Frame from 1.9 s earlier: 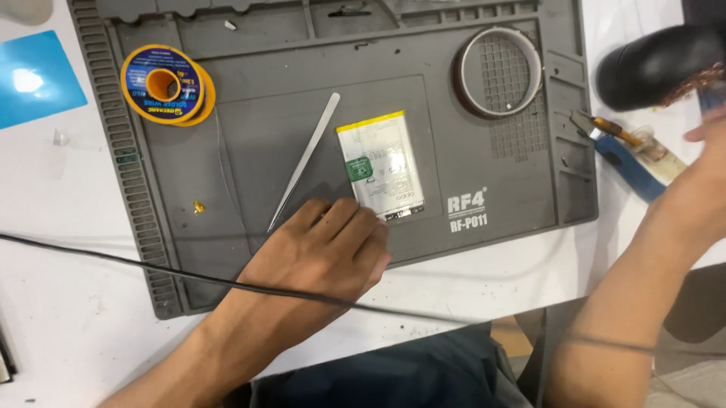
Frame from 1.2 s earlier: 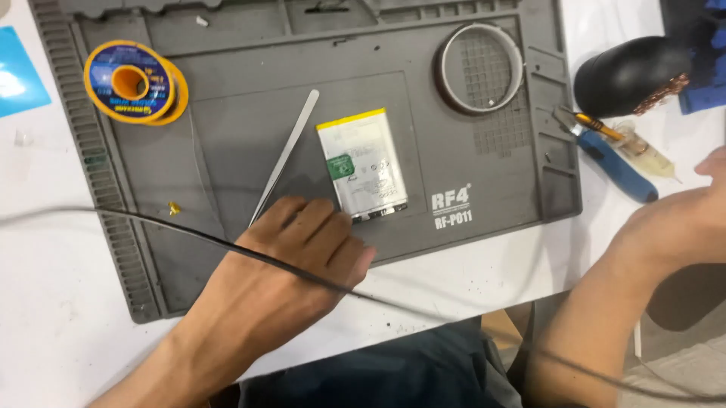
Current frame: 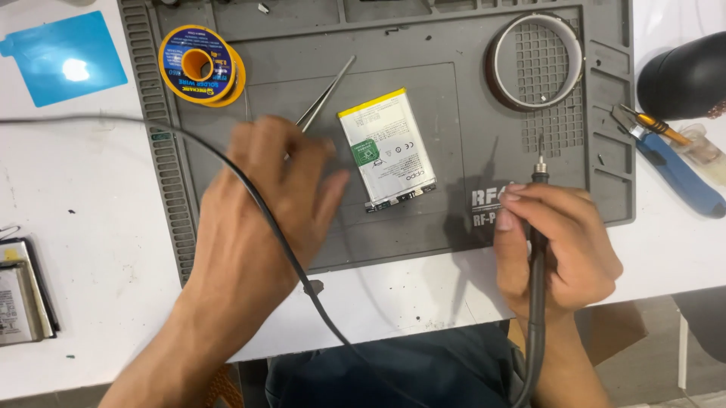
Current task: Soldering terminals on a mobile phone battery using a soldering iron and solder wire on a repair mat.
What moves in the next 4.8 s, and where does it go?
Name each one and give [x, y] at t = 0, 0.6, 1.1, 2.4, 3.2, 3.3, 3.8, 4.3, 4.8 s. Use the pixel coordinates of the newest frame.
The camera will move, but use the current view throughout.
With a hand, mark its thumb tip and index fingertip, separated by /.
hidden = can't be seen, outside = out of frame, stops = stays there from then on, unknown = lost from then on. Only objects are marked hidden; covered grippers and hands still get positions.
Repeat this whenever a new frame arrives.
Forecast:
black soldering iron: [538, 261] [505, 268] [519, 262] [525, 269] [526, 270] [524, 270] [532, 278] [538, 278] [554, 283]
white phone battery with yellow edge: [387, 151] [387, 151] [387, 151] [387, 151] [387, 151] [387, 151] [387, 151] [389, 147] [413, 156]
thin solder wire from orange spool: [247, 111] [273, 148] [276, 135] [278, 132] [281, 132] [280, 130] [255, 140] [244, 158] hidden
left hand: [343, 183]/[317, 177] [369, 194]/[391, 191] [380, 191]/[395, 194] [388, 187]/[406, 185] [389, 187]/[409, 185] [389, 188]/[408, 186] [324, 193]/[303, 230] [375, 199]/[381, 160] [322, 141]/[303, 110]
right hand: [513, 206]/[510, 200] [466, 241]/[472, 241] [463, 239]/[461, 236] [459, 234]/[459, 246] [462, 236]/[458, 242] [462, 235]/[460, 242] [482, 236]/[486, 247] [485, 237]/[494, 254] [509, 241]/[517, 256]

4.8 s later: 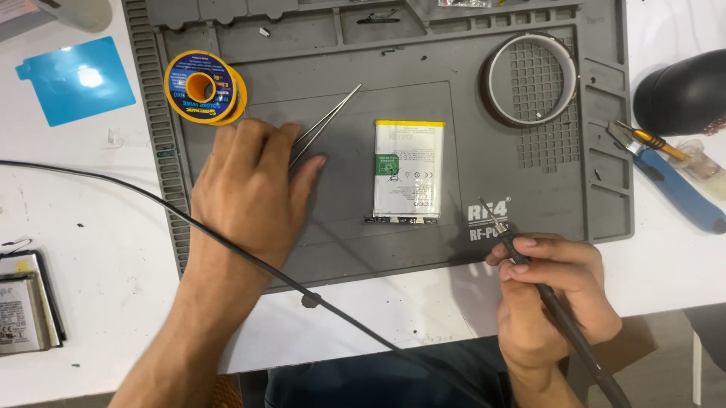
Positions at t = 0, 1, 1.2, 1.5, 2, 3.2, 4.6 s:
black soldering iron: [549, 299] [546, 292] [545, 290] [547, 291] [548, 291] [549, 290] [447, 270]
metal tweezers: [315, 130] [274, 23] [274, 20] [278, 22] [279, 19] [285, 22] [430, 156]
left hand: [320, 158]/[302, 128] [286, 41]/[273, 43] [286, 39]/[272, 44] [283, 38]/[274, 42] [282, 35]/[276, 40] [297, 44]/[288, 48] [408, 183]/[414, 174]
right hand: [505, 256]/[512, 272] [498, 245]/[508, 258] [497, 244]/[508, 256] [499, 245]/[508, 257] [500, 245]/[510, 259] [502, 244]/[510, 257] [423, 241]/[412, 213]

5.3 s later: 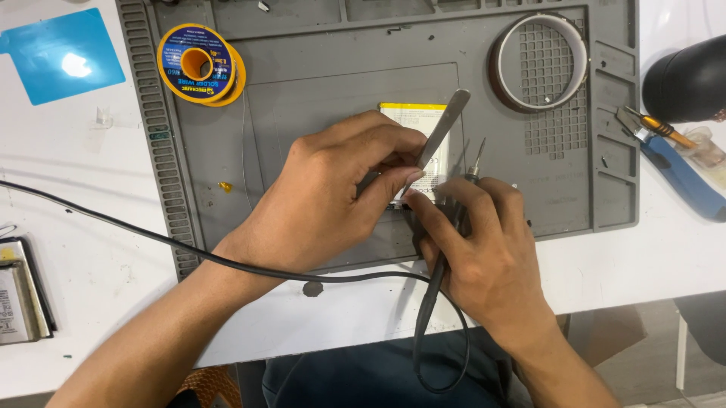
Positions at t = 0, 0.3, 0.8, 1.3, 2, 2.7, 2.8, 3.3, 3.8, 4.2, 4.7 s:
black soldering iron: [444, 252] [445, 250] [444, 250] [442, 250] [445, 249] [450, 255] [451, 255] [491, 292] [508, 314] [504, 310] [504, 307]
metal tweezers: [437, 138] [434, 137] [431, 136] [428, 134] [427, 148] [427, 148] [428, 151] [443, 163] [438, 156] stops
left hand: [413, 165]/[422, 159] [411, 163]/[417, 159] [410, 163]/[415, 159] [407, 163]/[414, 156] [409, 163]/[412, 165] [410, 164]/[409, 163] [410, 163]/[410, 163] [429, 186]/[428, 186] [429, 185]/[427, 182] stops
right hand: [424, 223]/[414, 192] [427, 220]/[414, 193] [426, 222]/[415, 189] [429, 212]/[414, 187] [424, 220]/[415, 186] [433, 223]/[423, 193] [434, 222]/[424, 194] [485, 251]/[462, 246] [466, 267]/[459, 266] [460, 254]/[454, 252] [459, 253]/[451, 248]

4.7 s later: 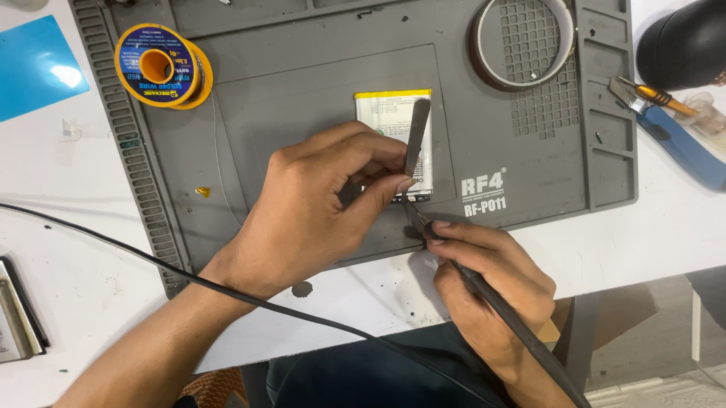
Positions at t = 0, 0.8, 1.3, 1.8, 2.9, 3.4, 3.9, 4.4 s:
metal tweezers: [413, 148] [418, 153] [418, 153] [418, 155] [426, 171] stops

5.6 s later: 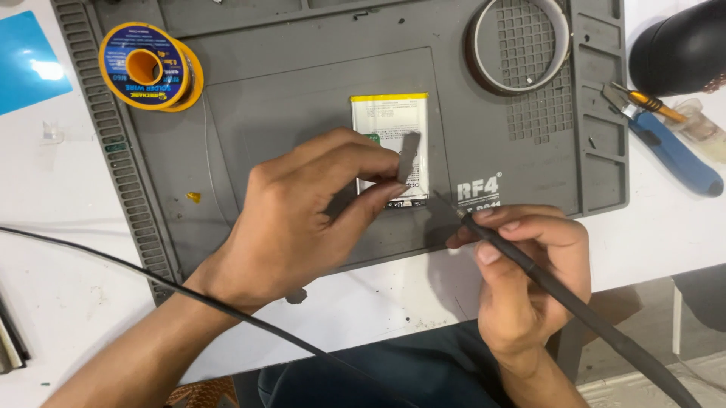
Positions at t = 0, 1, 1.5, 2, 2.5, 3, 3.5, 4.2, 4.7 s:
black soldering iron: [547, 281] [514, 274] [512, 277] [513, 279] [515, 281] stops
metal tweezers: [406, 164] [380, 195] [398, 204] [403, 207] [405, 209] [408, 207] [408, 205] [410, 212] [413, 213]
left hand: [397, 182]/[395, 173] [387, 197]/[387, 189] [386, 199]/[395, 193] [391, 203]/[395, 195] [391, 203]/[397, 194] [392, 201]/[398, 193] [393, 202]/[399, 191] [394, 207]/[401, 194] [399, 208]/[403, 195]
right hand: [491, 240]/[505, 232] [471, 248]/[488, 254] [457, 246]/[472, 250] stops

